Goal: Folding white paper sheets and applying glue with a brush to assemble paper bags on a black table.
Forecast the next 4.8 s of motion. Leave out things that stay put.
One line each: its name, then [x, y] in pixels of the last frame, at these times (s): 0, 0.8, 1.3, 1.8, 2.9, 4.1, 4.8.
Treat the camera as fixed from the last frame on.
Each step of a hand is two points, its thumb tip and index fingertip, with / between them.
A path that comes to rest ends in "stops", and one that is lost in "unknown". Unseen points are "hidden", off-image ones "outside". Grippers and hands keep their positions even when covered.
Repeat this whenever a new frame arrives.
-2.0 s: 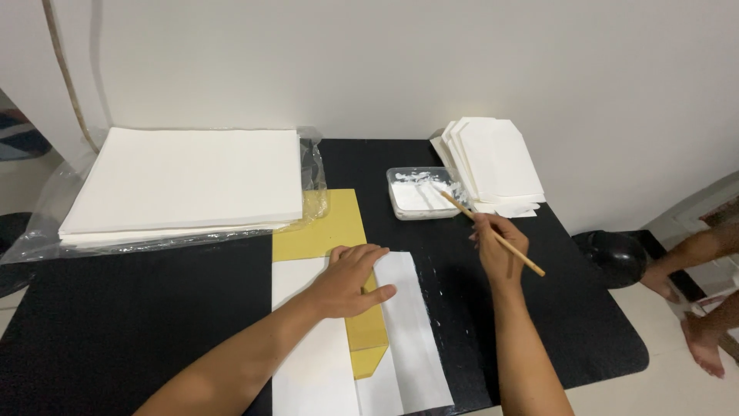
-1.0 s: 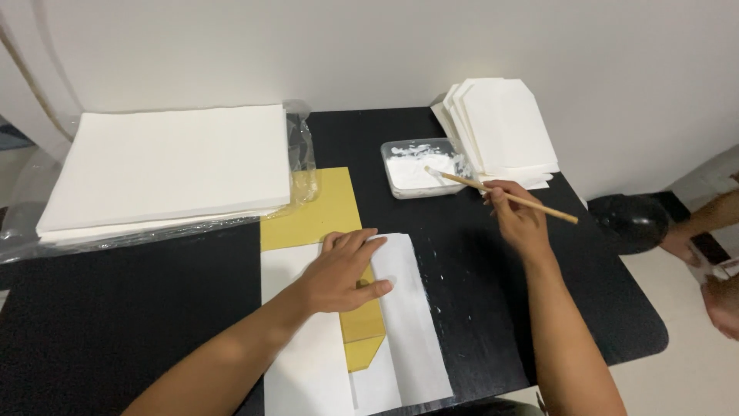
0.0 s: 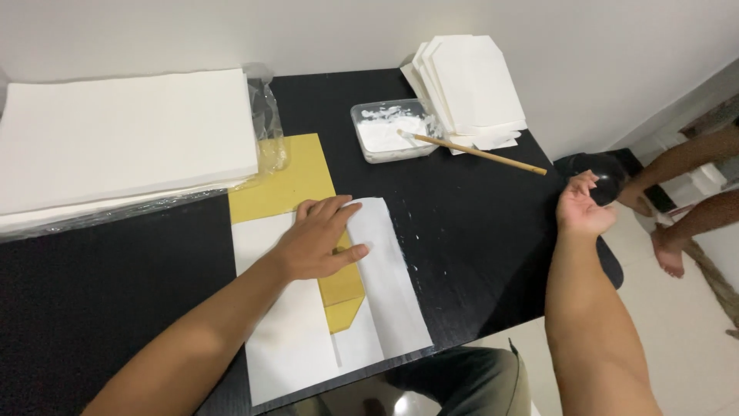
white paper sheet bag: [329, 298] [334, 298] [333, 297] [338, 302] [327, 309] [309, 303] [311, 296]
left hand: [369, 246]/[361, 207] [371, 242]/[363, 208] [365, 240]/[360, 216] [362, 226]/[361, 213] [310, 301]/[278, 233] [311, 333]/[294, 249] [296, 299]/[288, 247]
right hand: [617, 207]/[596, 173] [572, 165]/[551, 173] [439, 378]/[415, 363] [418, 369]/[410, 335] [511, 332]/[430, 281] [364, 245]/[329, 252] [304, 221]/[301, 216]

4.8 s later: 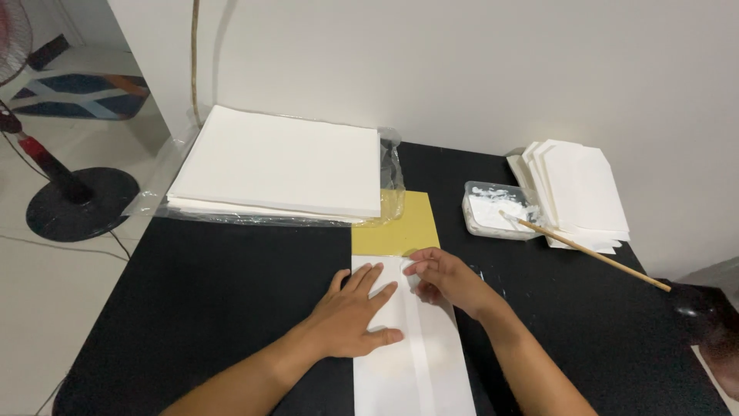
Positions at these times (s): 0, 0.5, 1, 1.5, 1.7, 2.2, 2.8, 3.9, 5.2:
left hand: [402, 333]/[395, 284] [400, 337]/[396, 284] [400, 374]/[394, 282] [403, 351]/[392, 283] [396, 354]/[379, 304] [354, 383]/[366, 333] [360, 387]/[372, 344] [366, 374]/[375, 342] [401, 353]/[404, 362]
right hand: [415, 265]/[409, 260] [418, 257]/[411, 248] [413, 393]/[409, 348] outside outside/[458, 377] [448, 410]/[438, 353] [441, 393]/[438, 377] [440, 363]/[433, 346] [465, 348]/[450, 325]

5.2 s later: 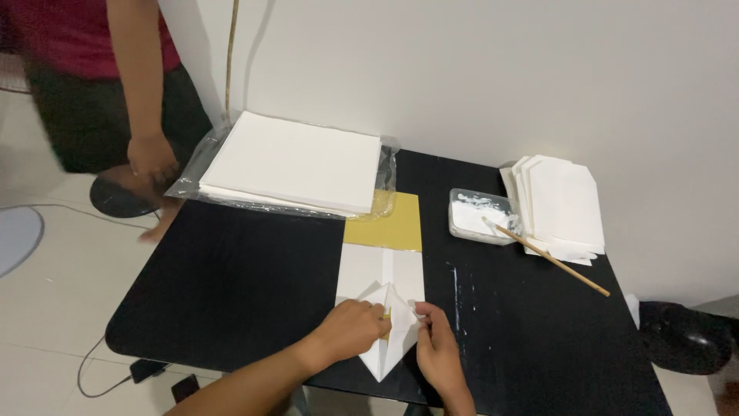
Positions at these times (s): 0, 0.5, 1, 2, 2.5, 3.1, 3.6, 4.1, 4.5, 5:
left hand: [373, 325]/[374, 333] [383, 317]/[390, 294] [373, 337]/[379, 301] [375, 390]/[382, 284] [373, 384]/[373, 290] [387, 387]/[373, 299] [378, 331]/[365, 288] [363, 303]/[365, 292] [361, 318]/[370, 318] [360, 352]/[379, 324]
right hand: [426, 326]/[417, 307] [412, 329]/[407, 301] [389, 344]/[394, 299] [385, 390]/[386, 285] [384, 378]/[397, 297] [376, 400]/[392, 299] [399, 321]/[404, 298] [400, 310]/[400, 301] [397, 323]/[390, 313] [401, 358]/[379, 326]

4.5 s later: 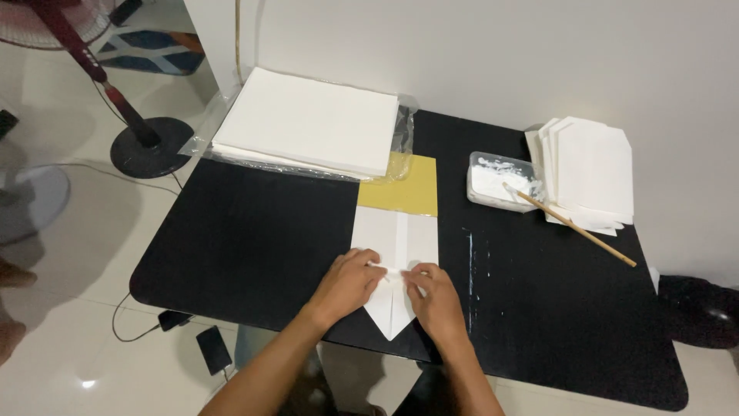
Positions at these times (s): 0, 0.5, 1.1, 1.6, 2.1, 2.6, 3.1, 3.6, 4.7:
wooden-handled glue brush: [569, 224] [569, 224] [569, 224] [569, 224] [569, 224] [569, 224] [568, 220] [542, 195] [512, 286]
white paper sheet bag: [394, 269] [393, 268] [392, 290] [391, 294] [391, 291] [394, 284] stops
yellow cardboard template: [398, 187] [398, 184] [396, 201] [395, 210] [397, 201] stops
left hand: [375, 278]/[383, 278] [372, 311]/[392, 285] [381, 355]/[392, 327] [384, 337]/[377, 339] [388, 319]/[387, 304] [398, 303]/[395, 286] [389, 302]/[390, 285] [402, 296]/[396, 289] [388, 291]/[393, 271]
right hand: [410, 284]/[403, 274] [413, 317]/[392, 287] [395, 361]/[388, 328] [396, 339]/[398, 337] [393, 315]/[412, 317] [554, 245]/[566, 249] [577, 216]/[562, 218] [550, 192]/[540, 193] [549, 291]/[543, 294]

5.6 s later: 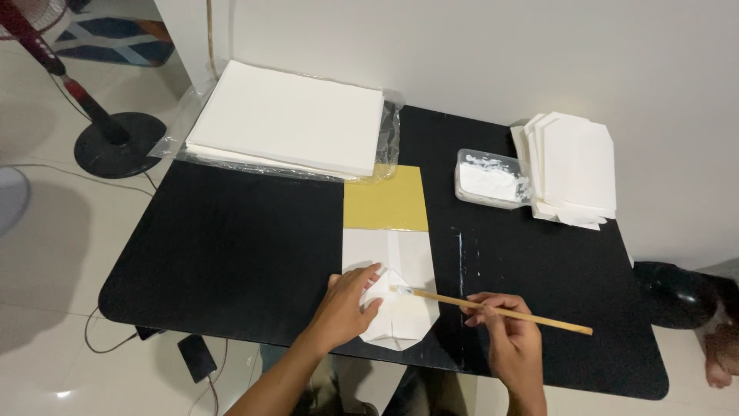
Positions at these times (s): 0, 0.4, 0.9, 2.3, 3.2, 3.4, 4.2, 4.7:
wooden-handled glue brush: [491, 309] [490, 311] [467, 307] [499, 318] [481, 307] [465, 301] [473, 298] [474, 293]
left hand: [379, 301]/[380, 267] [379, 301]/[380, 266] [381, 303]/[370, 253] [382, 303]/[373, 254] [380, 303]/[376, 258] [380, 303]/[376, 259] [380, 304]/[371, 255] [381, 304]/[364, 249]
right hand: [489, 306]/[481, 307] [486, 308]/[481, 308] [466, 304]/[460, 305] [479, 311]/[477, 302] [455, 304]/[453, 294] [442, 294]/[436, 290] [456, 295]/[452, 296] [456, 288]/[451, 289]

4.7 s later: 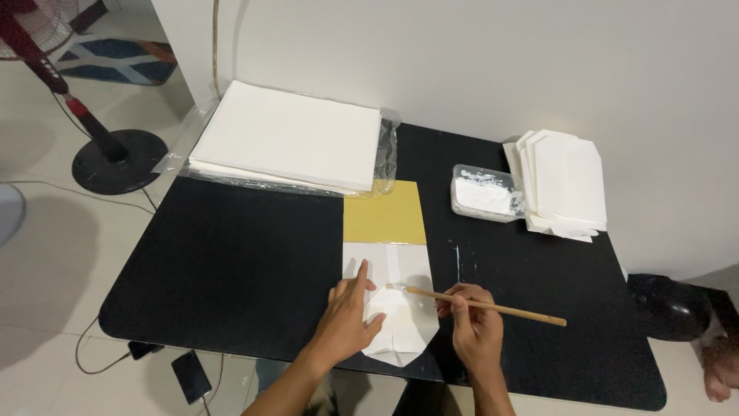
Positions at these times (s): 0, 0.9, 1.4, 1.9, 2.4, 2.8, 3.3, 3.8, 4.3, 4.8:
wooden-handled glue brush: [476, 304] [476, 309] [482, 310] [479, 317] [482, 314] [491, 315] [505, 332] [499, 333] [494, 321] [467, 319]
right hand: [458, 298]/[453, 300] [461, 305]/[456, 303] [465, 305]/[461, 303] [462, 313]/[458, 312] [466, 308]/[462, 308] [483, 307]/[477, 307] [489, 317]/[482, 322] [480, 315]/[471, 326] [475, 309]/[472, 314] [454, 310]/[451, 314]

